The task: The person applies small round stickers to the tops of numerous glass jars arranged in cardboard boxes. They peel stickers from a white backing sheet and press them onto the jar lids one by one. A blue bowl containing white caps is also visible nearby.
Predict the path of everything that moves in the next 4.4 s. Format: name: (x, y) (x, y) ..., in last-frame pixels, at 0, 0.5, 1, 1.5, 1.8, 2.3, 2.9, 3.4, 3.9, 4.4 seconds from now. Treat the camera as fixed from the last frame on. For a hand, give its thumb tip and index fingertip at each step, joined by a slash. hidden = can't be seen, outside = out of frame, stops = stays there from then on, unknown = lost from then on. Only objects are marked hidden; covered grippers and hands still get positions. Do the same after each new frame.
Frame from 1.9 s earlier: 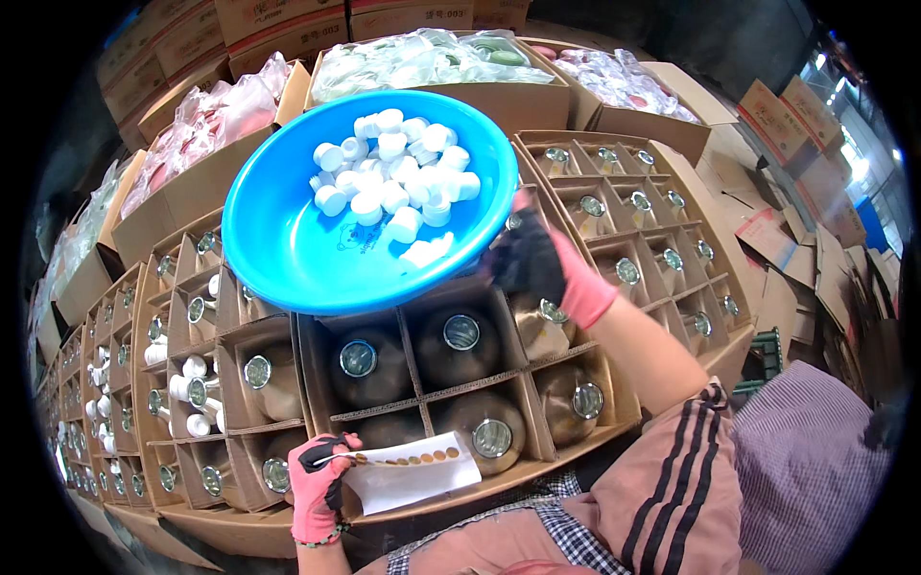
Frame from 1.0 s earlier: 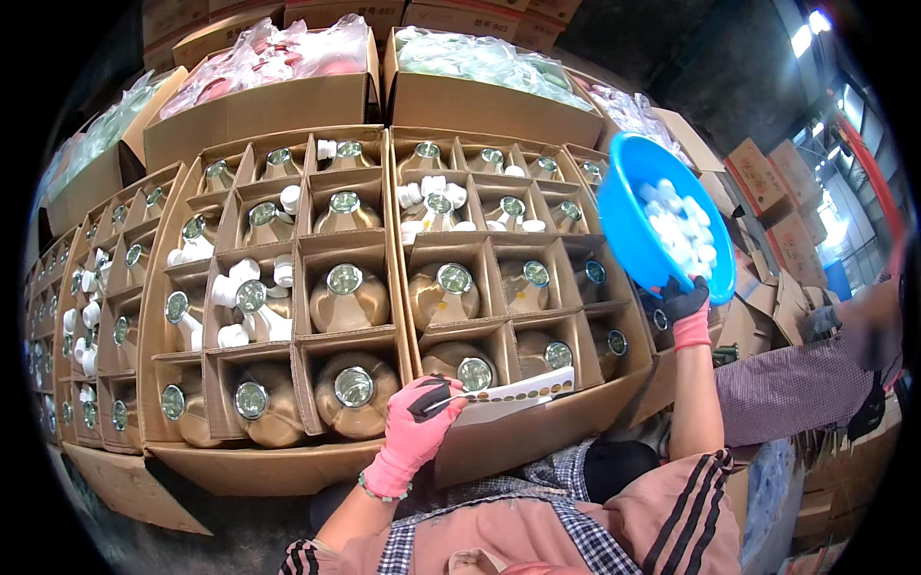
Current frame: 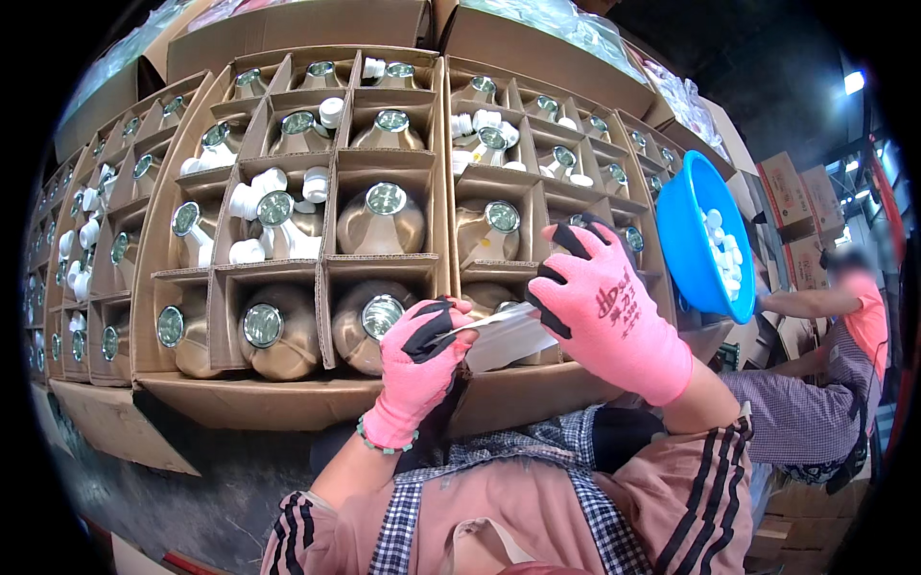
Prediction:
white sheet of round gold stickers: (507, 335) (499, 358) (526, 388) (520, 376) (534, 371) (531, 362) (528, 360) (525, 348) (495, 327) (463, 333)
left hand: (474, 339)/(470, 324) (490, 363)/(490, 339) (505, 386)/(504, 374) (481, 350)/(476, 339) (487, 361)/(481, 355) (483, 354)/(484, 338) (481, 354)/(480, 343) (487, 342)/(481, 331) (460, 315)/(459, 306) (435, 305)/(434, 298)
right hand: (552, 316)/(545, 293) (547, 362)/(533, 338) (576, 384)/(565, 358) (570, 349)/(565, 333) (644, 145)/(651, 141) (575, 97)/(583, 97) (525, 113)/(519, 105) (545, 175)/(548, 165) (535, 317)/(525, 279) (499, 308)/(480, 294)

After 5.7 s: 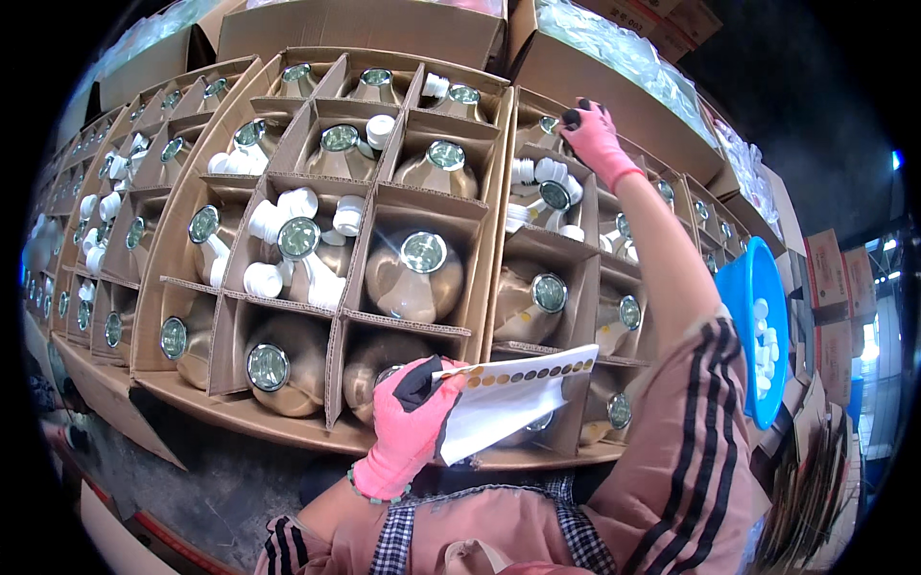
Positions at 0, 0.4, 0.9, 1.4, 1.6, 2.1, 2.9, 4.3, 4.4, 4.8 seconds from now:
white sheet of round gold stickers: (511, 400) (503, 393) (503, 397) (505, 419) (509, 409) (421, 386) outside (62, 342) (67, 330) (94, 358)
left hand: (457, 380)/(455, 369) (456, 380)/(455, 372) (484, 373)/(476, 362) (482, 390)/(473, 370) (481, 385)/(476, 370) (313, 406)/(310, 389) outside unknown
right hand: (556, 127)/(563, 120) (534, 136)/(530, 126) (547, 139)/(559, 118) (594, 425)/(608, 395) (581, 437)/(598, 401) (522, 480)/(554, 401) (452, 483)/(455, 444) (462, 457)/(474, 418) (461, 460)/(472, 421) (436, 461)/(446, 435)

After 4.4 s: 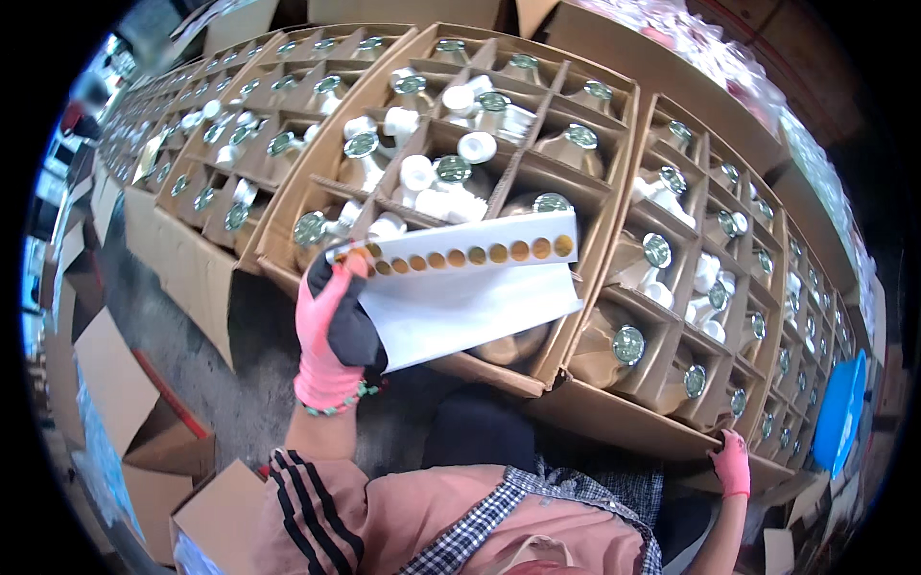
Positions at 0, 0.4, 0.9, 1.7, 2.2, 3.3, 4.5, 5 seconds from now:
white sheet of round gold stickers: (468, 287) (626, 359) (728, 431) (679, 452) (668, 477) (683, 446) (679, 486) (686, 487)
left hand: (359, 266)/(366, 251) (550, 409)/(566, 425) (712, 408)/(711, 396) (677, 444)/(682, 431) (664, 460)/(665, 450) (676, 441)/(685, 429) (661, 494)/(670, 483) (660, 491)/(675, 481)
right hand: (708, 457)/(723, 432) (702, 455)/(716, 438) (763, 469)/(781, 453) (699, 449)/(712, 442) (747, 436)/(755, 428) (697, 448)/(710, 440) (699, 413)/(702, 408) (674, 399)/(676, 386)

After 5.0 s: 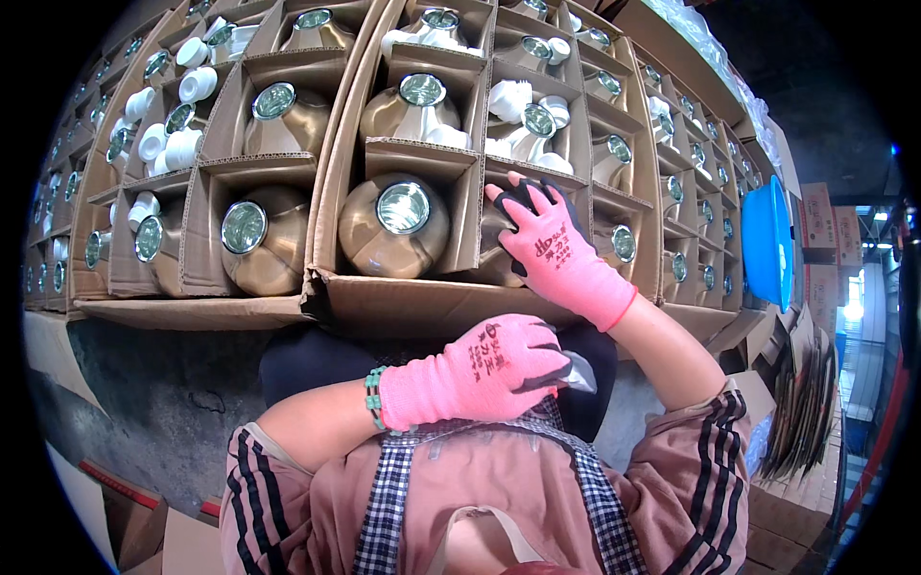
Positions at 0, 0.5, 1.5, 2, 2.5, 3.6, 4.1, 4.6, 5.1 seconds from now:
white sheet of round gold stickers: (577, 374) (530, 355) (552, 359) (566, 352) (561, 359) (570, 288) (564, 296) (546, 298) (531, 292)
left hand: (541, 388)/(555, 371) (532, 323)/(528, 306) (540, 309)/(545, 293) (553, 320)/(548, 296) (555, 319)/(548, 289) (502, 263)/(504, 243) (485, 255)/(482, 240) (466, 241)/(466, 234) (474, 249)/(465, 239)
right hand: (524, 261)/(517, 244) (570, 324)/(581, 290) (516, 294)/(513, 277) (412, 259)/(401, 246) (402, 252)/(394, 241) (656, 268)/(674, 212) (637, 317)/(643, 265) (612, 280)/(618, 268) (613, 275)/(617, 254)

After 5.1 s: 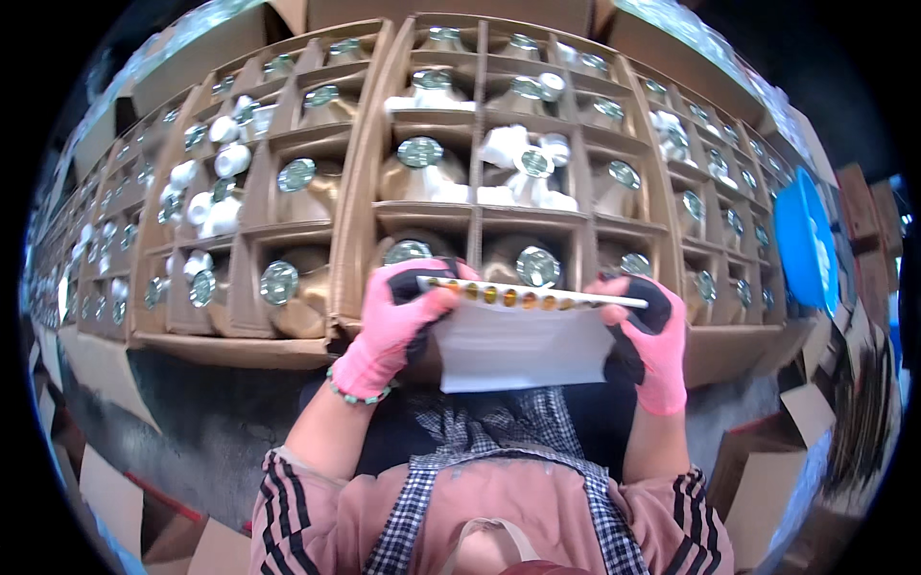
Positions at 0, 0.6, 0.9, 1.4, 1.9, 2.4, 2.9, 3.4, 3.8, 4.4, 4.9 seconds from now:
white sheet of round gold stickers: (524, 333) (524, 322) (521, 334) (512, 333) (511, 339) (513, 341) (513, 337) (514, 338) (510, 345) stops
left hand: (460, 297)/(462, 288) (490, 283)/(486, 276) (494, 283)/(495, 269) (469, 275)/(463, 268) (458, 279)/(456, 273) (460, 280)/(457, 276) (463, 280)/(456, 280) (464, 279)/(457, 279) (466, 283)/(458, 278) (478, 283)/(472, 277) (483, 285)/(478, 282)
right hand: (611, 312)/(615, 290) (600, 295)/(608, 276) (589, 287)/(606, 265) (571, 296)/(574, 291) (569, 312)/(576, 300) (574, 307)/(581, 297) (579, 311)/(593, 291) (585, 323)/(593, 312) (650, 289)/(660, 282) (609, 204)/(609, 193) (606, 198)/(607, 190)

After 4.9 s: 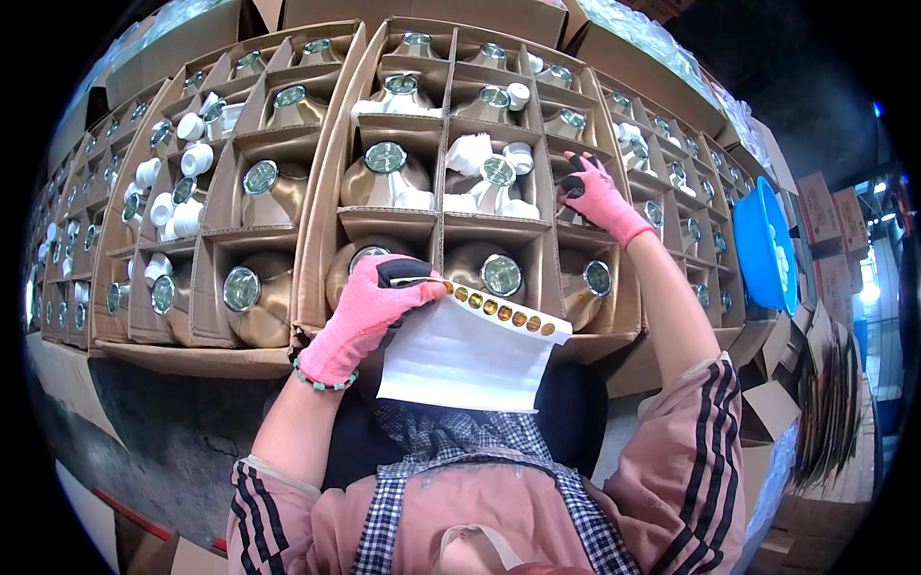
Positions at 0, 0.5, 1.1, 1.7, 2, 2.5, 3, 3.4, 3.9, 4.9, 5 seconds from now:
white sheet of round gold stickers: (469, 348) (468, 342) (473, 332) (477, 333) (466, 352) (462, 361) (469, 330) (480, 322) (479, 318) (468, 359) (467, 361)
left hand: (443, 289)/(436, 287) (442, 287)/(434, 284) (438, 287)/(432, 276) (437, 283)/(431, 276) (451, 304)/(445, 301) (458, 309)/(453, 308) (441, 283)/(437, 276) (434, 276)/(430, 266) (431, 274)/(430, 267) (465, 312)/(463, 303) (466, 313)/(464, 303)
right hand: (561, 201)/(562, 193) (564, 196)/(556, 169) (545, 317)/(556, 289) (561, 327)/(561, 317) (541, 206)/(546, 191) (494, 198)/(491, 190) (503, 179)/(511, 156) (542, 293)/(548, 270) (545, 288)/(545, 269) (419, 177)/(423, 163) (408, 179)/(411, 165)

